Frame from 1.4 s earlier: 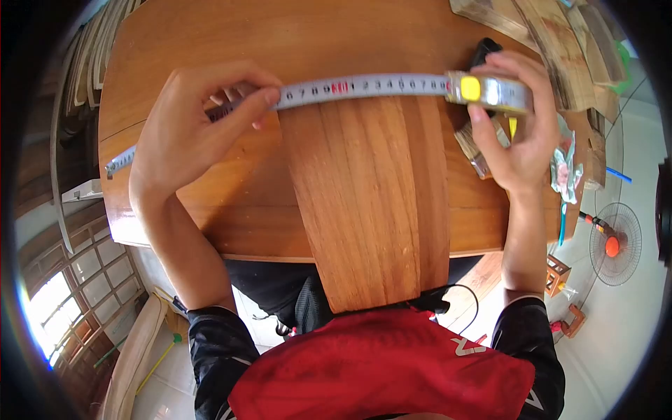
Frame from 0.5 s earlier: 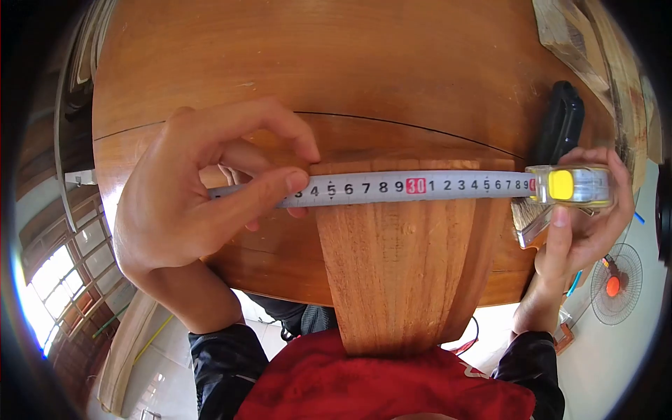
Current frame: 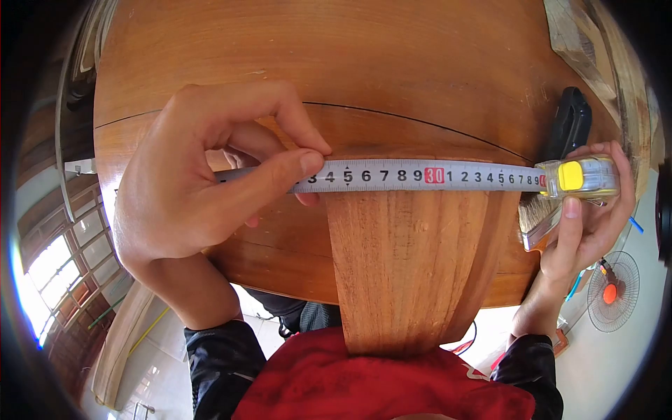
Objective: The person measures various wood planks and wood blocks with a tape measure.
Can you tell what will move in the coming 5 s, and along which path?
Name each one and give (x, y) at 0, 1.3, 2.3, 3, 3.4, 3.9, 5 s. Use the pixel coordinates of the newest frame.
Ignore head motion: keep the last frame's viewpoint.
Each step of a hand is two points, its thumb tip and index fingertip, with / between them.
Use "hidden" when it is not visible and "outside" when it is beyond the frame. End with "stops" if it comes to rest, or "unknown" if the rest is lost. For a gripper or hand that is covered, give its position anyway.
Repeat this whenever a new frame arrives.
yellow and clear tape measure: (579, 177) (585, 179) (531, 332) (549, 332) (457, 333) (419, 363) (391, 377)
wide reddish-brown wood plank: (412, 252) (412, 252) (412, 252) (396, 243) (382, 249) stops
left hand: (292, 155)/(293, 157) (304, 154)/(299, 155) (219, 248)/(166, 247) (446, 332)/(432, 305) (197, 220)/(214, 195) (218, 153)/(192, 123) (212, 140)/(201, 117)
right hand: (569, 194)/(613, 142) (566, 195)/(609, 140) (507, 305)/(548, 349) (538, 314)/(587, 331) (431, 344)/(444, 387) (384, 366)/(392, 395) (369, 359)/(373, 378)

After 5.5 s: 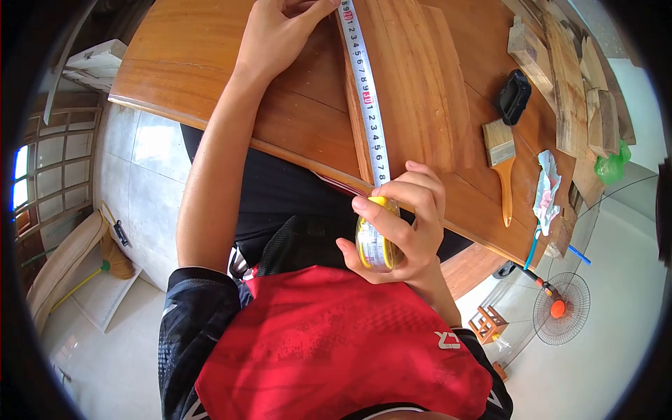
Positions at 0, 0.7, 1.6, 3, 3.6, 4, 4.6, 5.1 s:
left hand: outside (313, 1)/outside (313, 1)/outside (310, 1)/outside outside outside outside (330, 2)/outside

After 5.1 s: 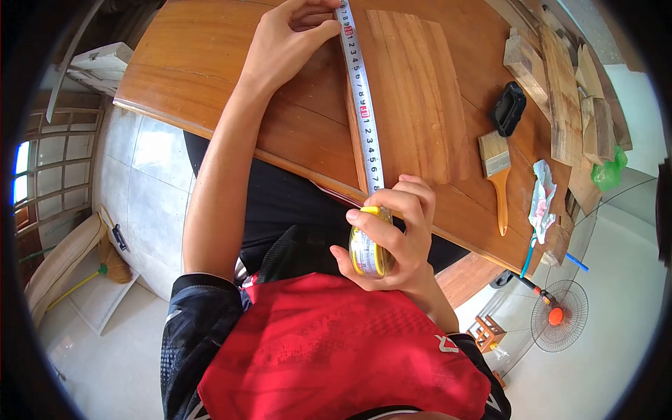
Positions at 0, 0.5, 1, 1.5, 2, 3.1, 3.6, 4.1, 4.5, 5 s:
yellow and clear tape measure: (370, 244) (377, 244) (495, 205) (490, 173) (495, 157) (492, 155) (497, 162) stops
wide reddish-brown wood plank: (405, 100) (405, 100) (405, 100) (405, 100) (423, 81) (415, 71) stops
left hand: (334, 17)/(334, 5) (320, 15)/(333, 5) (240, 52)/(254, 46) (355, 203)/(382, 156) (354, 147)/(373, 131) (343, 124)/(349, 104) (346, 128)/(356, 113) (352, 131)/(361, 117) stops
right hand: (337, 246)/(347, 219) (346, 244)/(363, 212) (478, 209)/(500, 187) (483, 182)/(489, 159) (479, 167)/(505, 127) (481, 164)/(510, 139) (483, 170)/(512, 151) stops

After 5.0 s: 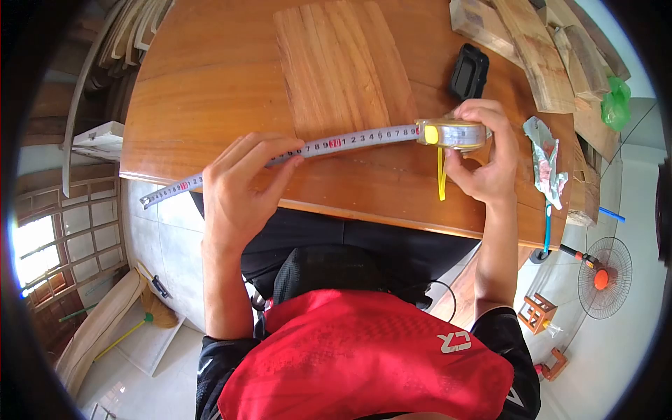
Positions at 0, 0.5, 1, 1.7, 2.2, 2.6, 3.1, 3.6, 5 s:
yellow and clear tape measure: (453, 134) (470, 134) (475, 126) (477, 119) (469, 104) (469, 104) (469, 111) (472, 134) (472, 107)
wide reddish-brown wood plank: (346, 71) (346, 71) (352, 80) (336, 72) (328, 84) stops
left hand: (291, 160)/(291, 145) (293, 81)/(295, 45) (348, 41)/(322, 2) outside outside outside/(284, 7) (284, 4)/(285, 15) stops
right hand: (447, 145)/(466, 115) (447, 131)/(482, 118) (457, 121)/(475, 99) (461, 115)/(479, 90) (451, 106)/(464, 73) (457, 121)/(466, 84) (456, 126)/(466, 94) (456, 137)/(468, 103) (455, 116)/(473, 86)

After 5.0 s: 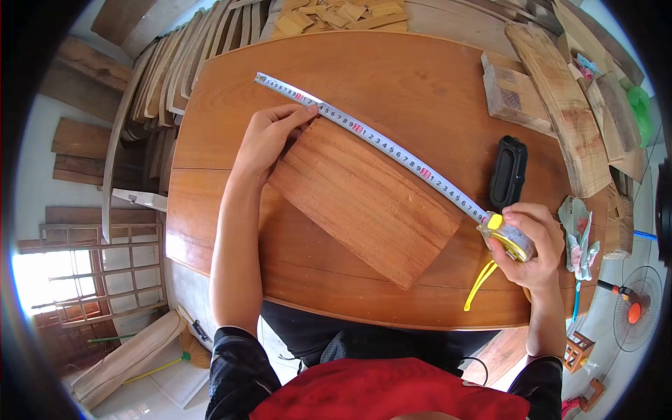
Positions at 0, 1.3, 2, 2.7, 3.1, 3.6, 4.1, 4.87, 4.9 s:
left hand: (313, 107)/(317, 118) (307, 108)/(315, 113) (310, 108)/(314, 112) (305, 107)/(312, 112) (304, 107)/(311, 111) (305, 108)/(312, 112) (308, 106)/(314, 113) (317, 97)/(314, 97) (317, 98)/(313, 96)
right hand: (490, 238)/(510, 218) (493, 244)/(515, 218) (491, 246)/(513, 222) (492, 246)/(514, 221) (493, 245)/(513, 220) (492, 247)/(512, 222) (492, 247)/(511, 222) (498, 233)/(515, 205) (498, 233)/(515, 205)

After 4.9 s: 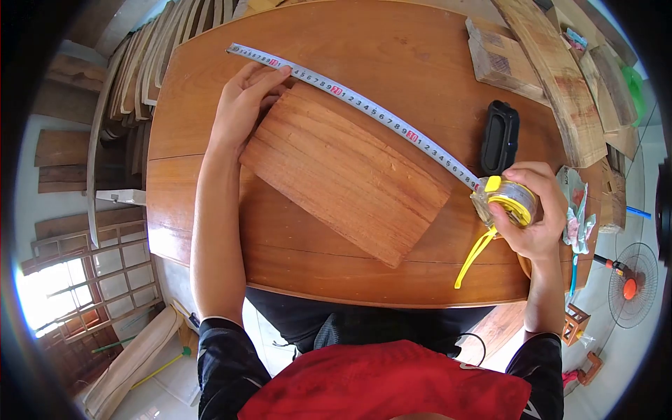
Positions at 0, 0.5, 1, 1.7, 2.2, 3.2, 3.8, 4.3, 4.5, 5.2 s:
black plastic case: (500, 138) (505, 141) (511, 147) (506, 146) (506, 146) (507, 143) (508, 137) stops
left hand: (287, 68)/(284, 67) (285, 73)/(251, 62) (280, 72)/(236, 61) (281, 71)/(293, 75) (279, 73)/(295, 75) (273, 84)/(293, 69) stops
right hand: (492, 204)/(511, 173) (483, 220)/(494, 179) (482, 214)/(503, 188) (482, 213)/(497, 191) (486, 211)/(501, 181) (498, 197)/(511, 164) (502, 191)/(512, 159) stops

